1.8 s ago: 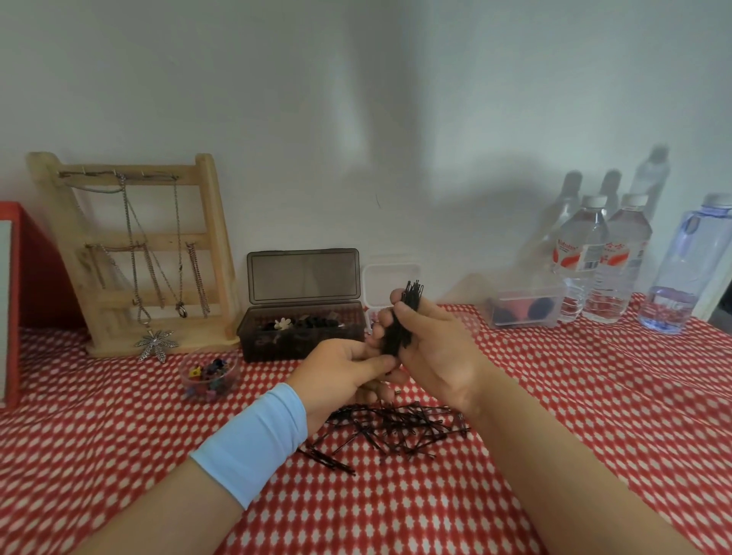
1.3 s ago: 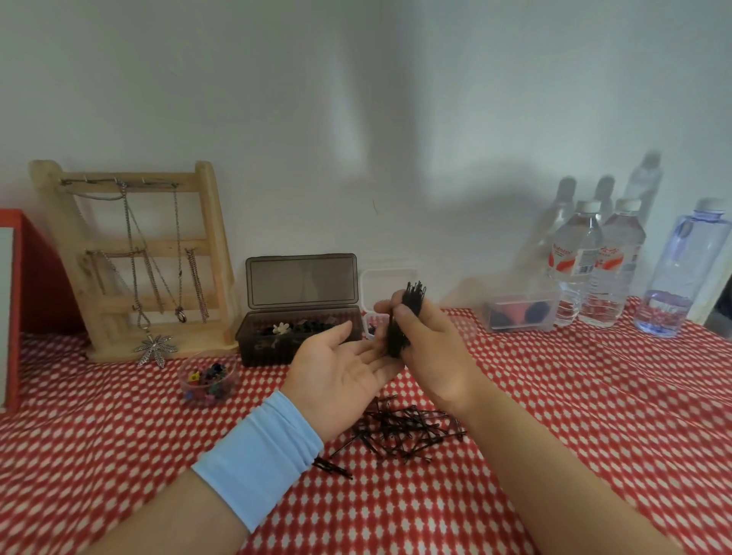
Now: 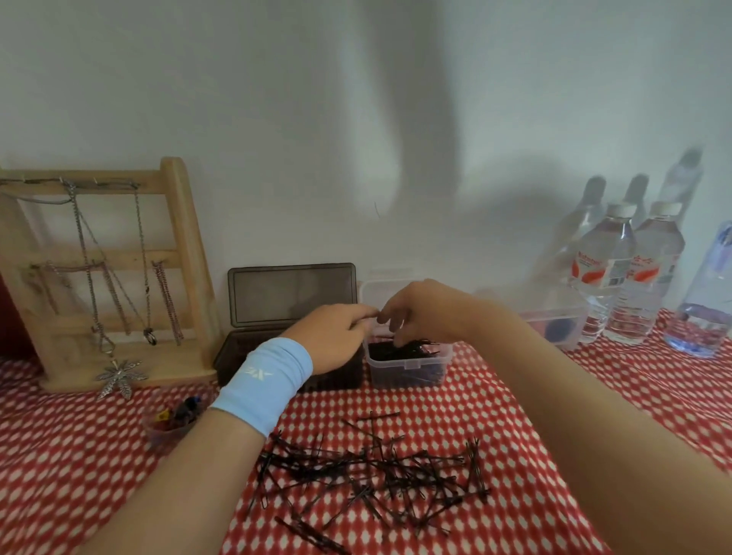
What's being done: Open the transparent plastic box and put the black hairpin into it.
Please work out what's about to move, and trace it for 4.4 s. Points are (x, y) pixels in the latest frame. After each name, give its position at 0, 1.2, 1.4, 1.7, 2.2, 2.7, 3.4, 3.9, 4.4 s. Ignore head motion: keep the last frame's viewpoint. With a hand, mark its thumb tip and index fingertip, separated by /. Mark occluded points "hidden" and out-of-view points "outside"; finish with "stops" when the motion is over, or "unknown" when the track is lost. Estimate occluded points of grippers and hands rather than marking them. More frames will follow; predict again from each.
bunch of black hairpins: (406, 478) (406, 478) (406, 478) (414, 464) (397, 462) (367, 453) (347, 453) (356, 454) (341, 458)
left hand: (370, 319)/(381, 309) (393, 368)/(389, 375) (412, 495)/(386, 393) (415, 477)/(412, 419) (405, 494)/(404, 413) (367, 487)/(363, 419) (327, 474)/(352, 429) (357, 486)/(356, 421) (336, 500)/(334, 410)
right hand: (394, 339)/(378, 320) (425, 376)/(405, 376) (489, 439)/(432, 421) (469, 477)/(447, 449) (436, 495)/(421, 434) (395, 453)/(392, 435) (367, 473)/(356, 426) (389, 477)/(367, 418) (379, 446)/(359, 414)

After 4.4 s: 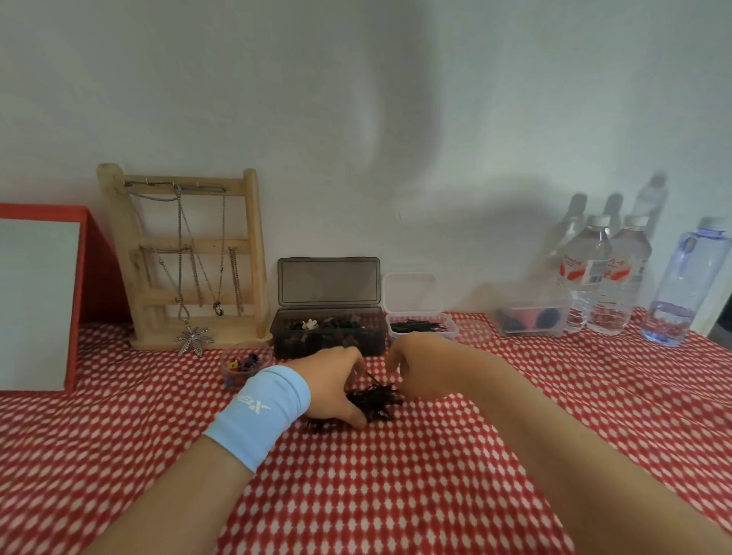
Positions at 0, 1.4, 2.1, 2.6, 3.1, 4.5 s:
bunch of black hairpins: (372, 400) (353, 395) (399, 349) (408, 367) (408, 373) (433, 318)
left hand: (370, 423)/(366, 367) (341, 410)/(346, 380) (359, 342)/(367, 333) (389, 335)/(403, 298) (389, 337)/(410, 316) (393, 319)/(434, 342)
right hand: (403, 389)/(385, 369) (370, 395)/(355, 376) (395, 351)/(379, 355) (382, 351)/(378, 364) (377, 351)/(373, 366) (423, 298)/(415, 297)

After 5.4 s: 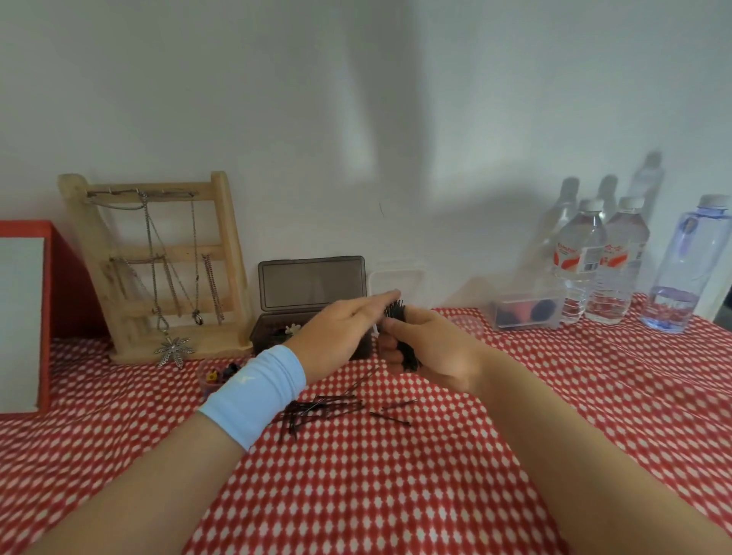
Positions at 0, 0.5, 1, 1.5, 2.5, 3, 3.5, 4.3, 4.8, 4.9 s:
bunch of black hairpins: (401, 335) (398, 304) (407, 325) stops
left hand: (387, 298)/(405, 301) (373, 289)/(383, 281) (390, 309)/(396, 294) (410, 328)/(420, 311) (374, 303)/(380, 303) (343, 409)/(347, 378) (293, 434)/(310, 386) (313, 411)/(319, 389) (273, 435)/(280, 408) (285, 420)/(293, 410)
right hand: (379, 322)/(371, 330) (393, 312)/(391, 310) (403, 286)/(395, 290) (428, 300)/(414, 300) (392, 306)/(385, 311) (388, 416)/(354, 373) (366, 399)/(350, 394) (345, 405)/(324, 387) (324, 412)/(313, 385) (323, 409)/(310, 389)

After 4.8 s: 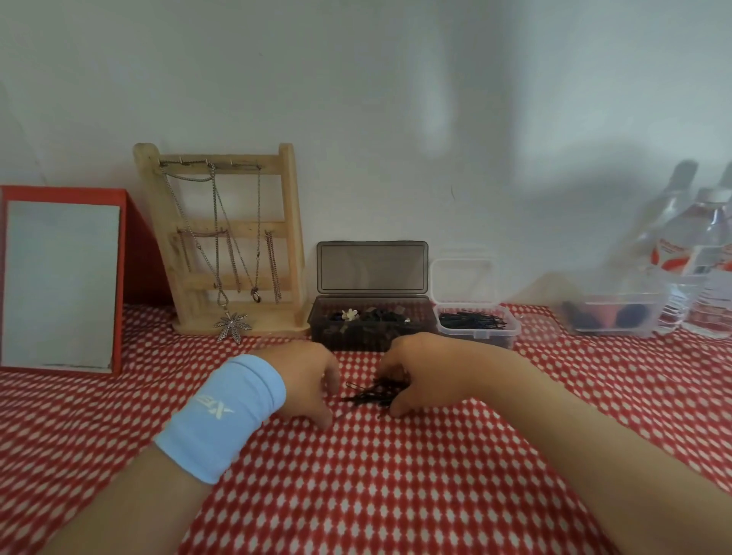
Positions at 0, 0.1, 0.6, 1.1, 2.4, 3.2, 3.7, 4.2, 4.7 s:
small bunch of black hairpins: (379, 394) (376, 396) (393, 398) (378, 397) (403, 392) (399, 394) (394, 393) (398, 395) (398, 399)
left hand: (332, 424)/(338, 396) (344, 409)/(351, 399) (379, 422)/(380, 372) (345, 407)/(372, 358) (380, 385)/(382, 387) (391, 396)/(409, 373) (379, 411)/(385, 381) (389, 410)/(395, 406) (373, 338)/(378, 339)
right hand: (385, 405)/(371, 375) (383, 401)/(369, 378) (421, 408)/(406, 375) (396, 411)/(379, 375) (412, 361)/(411, 365) (443, 404)/(428, 388) (434, 388)/(425, 384) (410, 384)/(392, 368) (395, 353)/(371, 352)

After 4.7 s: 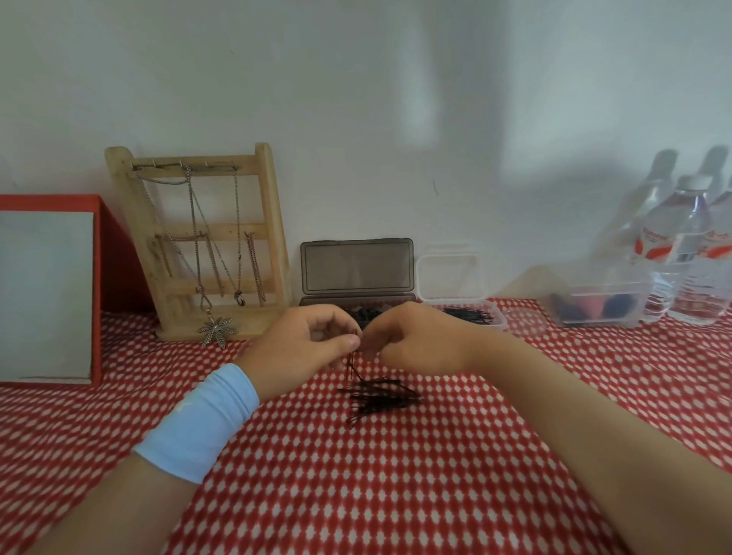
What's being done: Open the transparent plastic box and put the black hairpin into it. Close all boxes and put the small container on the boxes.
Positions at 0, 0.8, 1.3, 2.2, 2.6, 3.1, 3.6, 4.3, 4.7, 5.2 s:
small bunch of black hairpins: (383, 397) (383, 397) (383, 397) (369, 399) (378, 397) (451, 298) (479, 308) (479, 308) (479, 308) hidden
left hand: (355, 338)/(361, 339) (341, 314)/(345, 316) (377, 383)/(371, 388) (369, 408)/(368, 374) (369, 395)/(376, 389) (443, 304)/(445, 293) (436, 313)/(436, 302) (468, 298)/(461, 282) (435, 251)/(438, 221) (468, 322)/(452, 324)
right hand: (379, 352)/(354, 352) (364, 380)/(352, 376) (402, 365)/(385, 361) (373, 417)/(374, 391) (389, 399)/(383, 382) (460, 303)/(450, 305) (466, 299)/(452, 282) (510, 269)/(485, 249) (505, 270)/(496, 234) (468, 317)/(455, 307)

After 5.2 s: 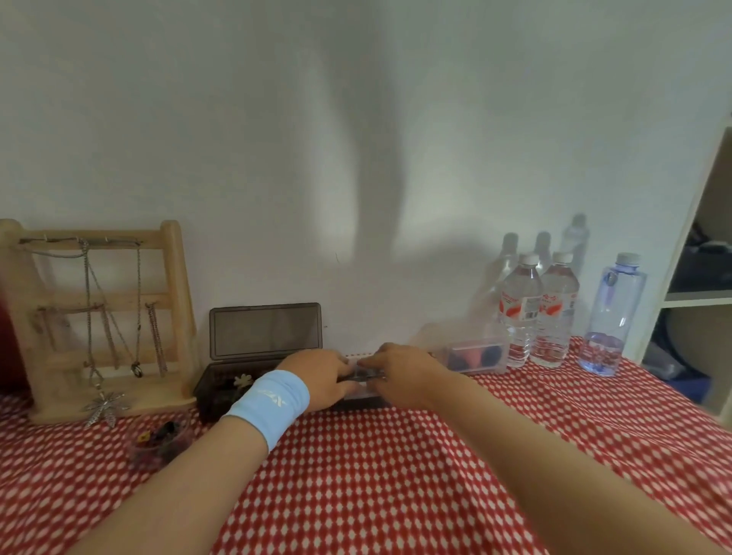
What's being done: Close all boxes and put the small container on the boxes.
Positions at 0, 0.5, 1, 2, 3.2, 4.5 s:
transparent hinged plastic box: (363, 387) (361, 390) (354, 389) (354, 389) (346, 369) (343, 365)
dark hinged plastic box: (252, 386) (252, 386) (252, 386) (253, 388) (262, 370) (255, 376)
left hand: (363, 381)/(354, 382) (358, 387)/(344, 383) (311, 345)/(307, 312) (254, 345)/(255, 326) (283, 385)/(301, 346) (282, 376)/(292, 361)
right hand: (364, 376)/(355, 366) (363, 388)/(360, 373) (337, 362)/(340, 323) (298, 328)/(293, 342) (362, 378)/(347, 353) (342, 395)/(356, 378)

